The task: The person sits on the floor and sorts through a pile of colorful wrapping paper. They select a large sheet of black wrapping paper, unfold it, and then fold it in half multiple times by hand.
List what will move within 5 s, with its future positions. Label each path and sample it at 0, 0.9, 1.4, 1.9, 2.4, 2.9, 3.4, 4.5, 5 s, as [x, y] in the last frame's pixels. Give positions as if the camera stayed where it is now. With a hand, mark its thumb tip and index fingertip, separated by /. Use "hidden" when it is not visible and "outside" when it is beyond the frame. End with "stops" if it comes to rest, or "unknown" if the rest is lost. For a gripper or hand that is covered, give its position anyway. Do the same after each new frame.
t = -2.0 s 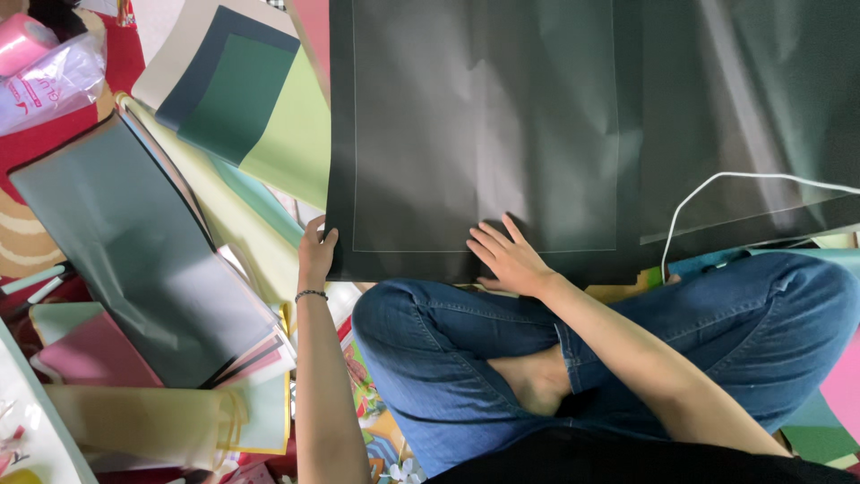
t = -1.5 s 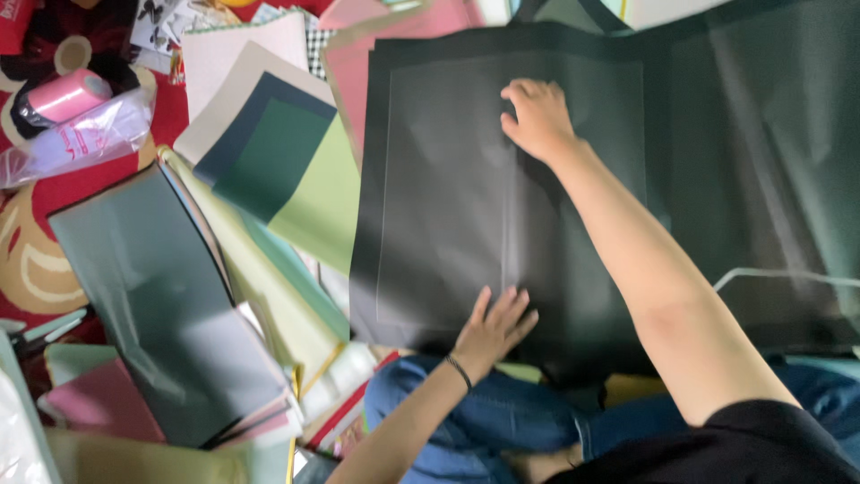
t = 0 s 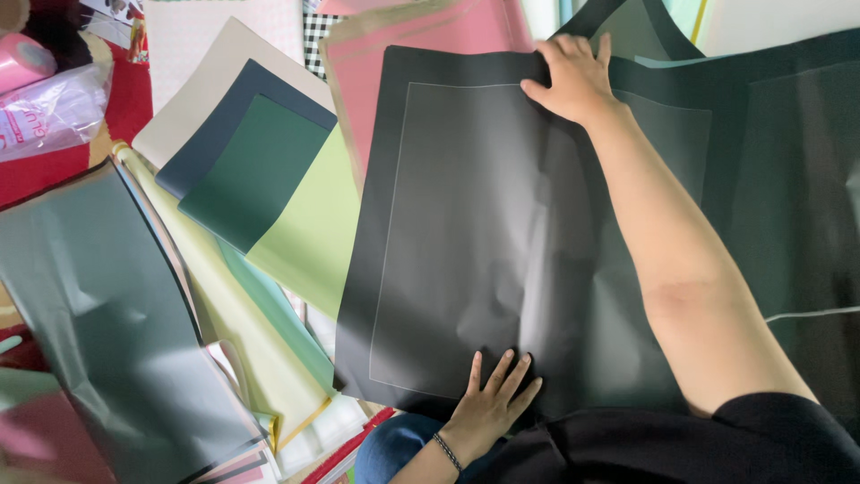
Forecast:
black wrapping paper sheet: [531, 242] [512, 240] [519, 254] [534, 263] [534, 268] [549, 278] [589, 316] outside outside
black wrapping paper sheet: [793, 215] [793, 215] [793, 215] [793, 215] [773, 210] [765, 201] [819, 236] [748, 219] [603, 244]
left hand: [495, 416]/[542, 389] [371, 272]/[349, 264] [361, 285]/[354, 277] [358, 300]/[354, 290] [359, 322]/[354, 307] [494, 334]/[500, 295] [585, 363]/[586, 321] [769, 451]/[833, 465] [535, 453]/[585, 473]
right hand: [523, 87]/[538, 45] [659, 299]/[705, 291] [656, 355]/[716, 348] [753, 362]/[793, 369] outside outside outside unknown

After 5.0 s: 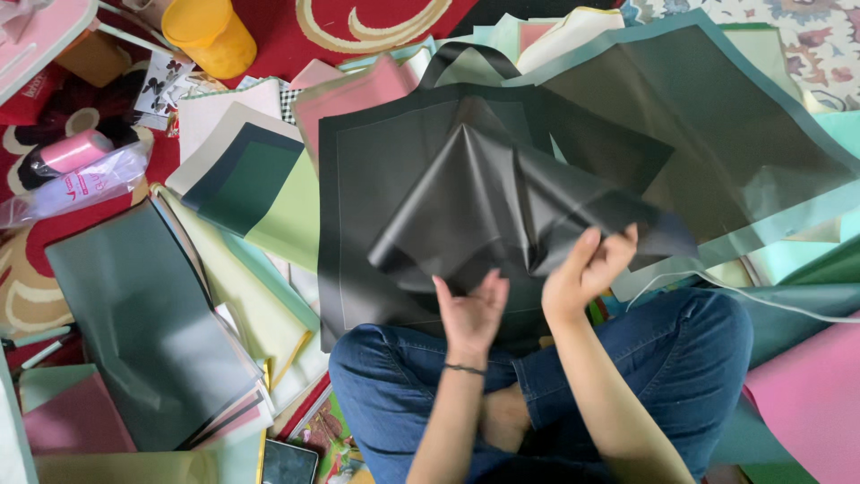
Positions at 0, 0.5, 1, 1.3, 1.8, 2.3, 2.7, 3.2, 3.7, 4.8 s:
black wrapping paper sheet: [504, 202] [476, 143] [500, 256] [450, 233] [440, 203] [442, 205] [438, 208] [439, 212] [447, 206] [445, 204]
left hand: [442, 278]/[477, 287] [316, 161]/[307, 169] [336, 362]/[310, 336] [327, 395]/[317, 388] [327, 308]/[318, 317] [352, 313]/[332, 322] [342, 328]/[319, 322] [341, 321]/[311, 311] [342, 315]/[324, 310] [331, 311]/[324, 303]
right hand: [590, 240]/[594, 247] [611, 124]/[619, 152] [629, 387]/[627, 384] [562, 385]/[556, 392] [518, 332]/[503, 341] [522, 315]/[562, 319] [520, 337]/[499, 294] [501, 332]/[478, 305] [495, 328]/[480, 311] [556, 267]/[579, 263]

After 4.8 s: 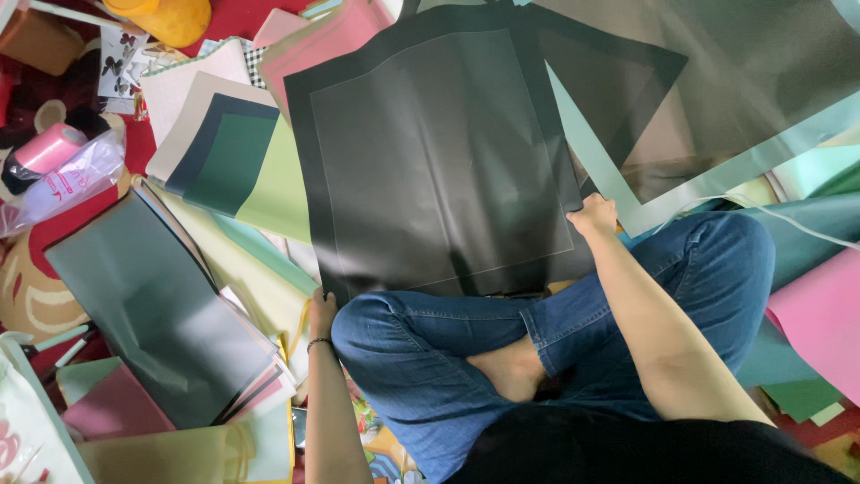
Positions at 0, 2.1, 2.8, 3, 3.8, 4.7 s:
black wrapping sheet with teal-bordered back: [712, 74] [744, 45] [810, 46] [680, 194] [575, 158] [407, 129]
left hand: [336, 290]/[328, 282] [508, 226]/[484, 188] [512, 112]/[471, 63] [554, 156]/[515, 103] [395, 199]/[386, 198] [338, 235]/[331, 239]
right hand: [563, 218]/[588, 210] [852, 69]/outside [534, 165]/[528, 168] [477, 284]/[479, 287] [527, 282]/[536, 239] [502, 257]/[514, 219]

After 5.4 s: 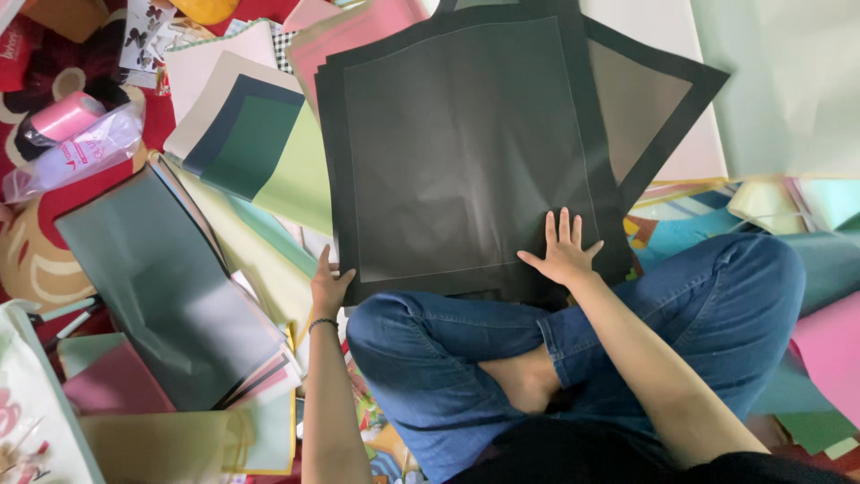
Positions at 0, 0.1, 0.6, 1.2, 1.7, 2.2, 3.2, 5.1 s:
black wrapping sheet with teal-bordered back: [464, 155] [465, 159] [461, 165] [463, 168] [467, 168] [466, 166] [460, 158] [406, 173]
black wrapping paper sheet: [632, 108] [632, 108] [632, 108] [632, 108] [632, 108] [632, 108] [636, 93] [520, 59]
left hand: [359, 272]/[327, 242] [363, 281]/[331, 253] [363, 275]/[337, 266] [353, 253]/[339, 259] [350, 259]/[339, 240] [353, 246]/[330, 218] [488, 226]/[475, 195] [410, 195]/[458, 172]
right hand: [520, 259]/[549, 220] [522, 265]/[552, 224] [546, 238]/[564, 209] [590, 196]/[617, 188] [588, 207]/[618, 196] [584, 209]/[617, 190] [695, 91]/[694, 110] unknown

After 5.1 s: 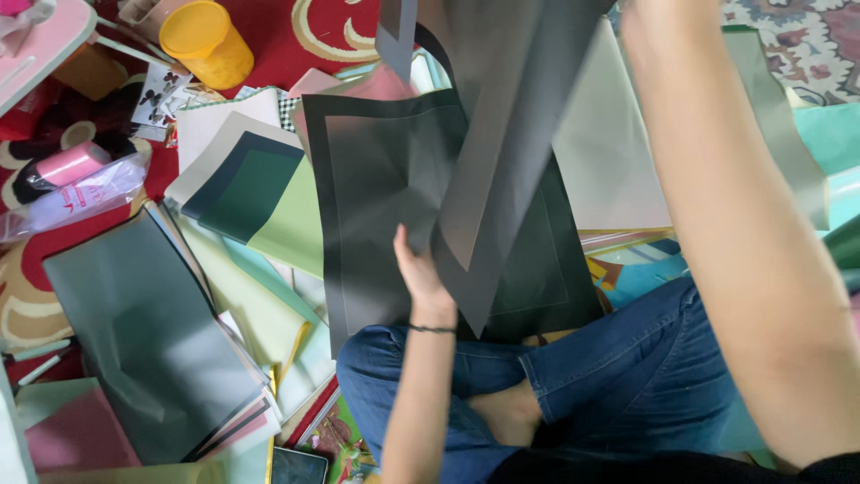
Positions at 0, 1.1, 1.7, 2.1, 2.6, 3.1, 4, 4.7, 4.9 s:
black wrapping paper sheet: [504, 121] [450, 205] [451, 210] [454, 214] [455, 218] [452, 220] [455, 227] [455, 228] [458, 220]
left hand: [406, 235]/[450, 215] [366, 310]/[327, 303] [357, 321]/[333, 321] [350, 340]/[329, 327] [331, 341]/[318, 319] [353, 308]/[334, 308] [337, 232]/[313, 236] [351, 202]/[333, 214] [358, 197]/[344, 204]

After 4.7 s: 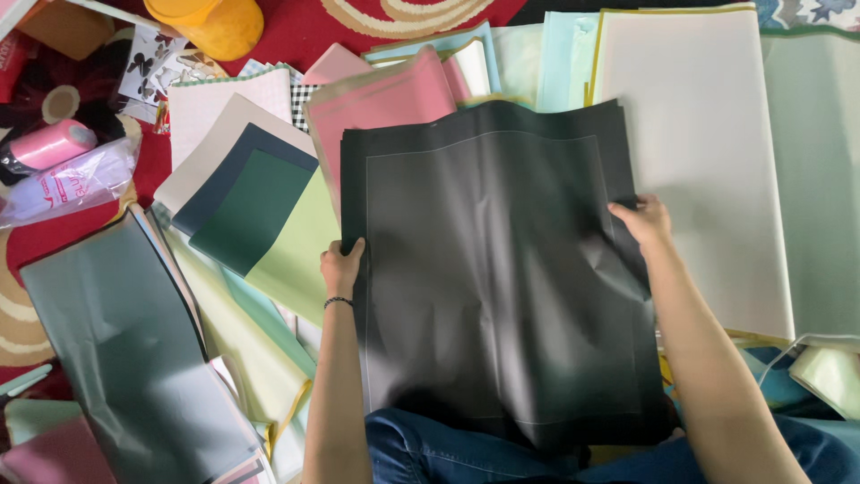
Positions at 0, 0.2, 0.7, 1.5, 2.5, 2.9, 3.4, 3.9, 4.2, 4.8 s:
black wrapping paper sheet: [494, 276] [501, 270] [512, 241] [502, 268] stops
left hand: [371, 235]/[349, 242] [380, 236]/[363, 234] [359, 203]/[348, 202] [362, 237]/[358, 244] [354, 226]/[343, 211] [350, 226]/[344, 211] [348, 228]/[345, 212] [348, 227]/[348, 220] stops
right hand: [598, 205]/[627, 197] [608, 209]/[626, 208] [668, 203]/[686, 204] [460, 132]/[456, 119] [405, 163]/[409, 143] [398, 158]/[398, 145] [386, 160]/[392, 142] [383, 150]/[386, 139] [377, 162]/[379, 138] [368, 175]/[373, 141]

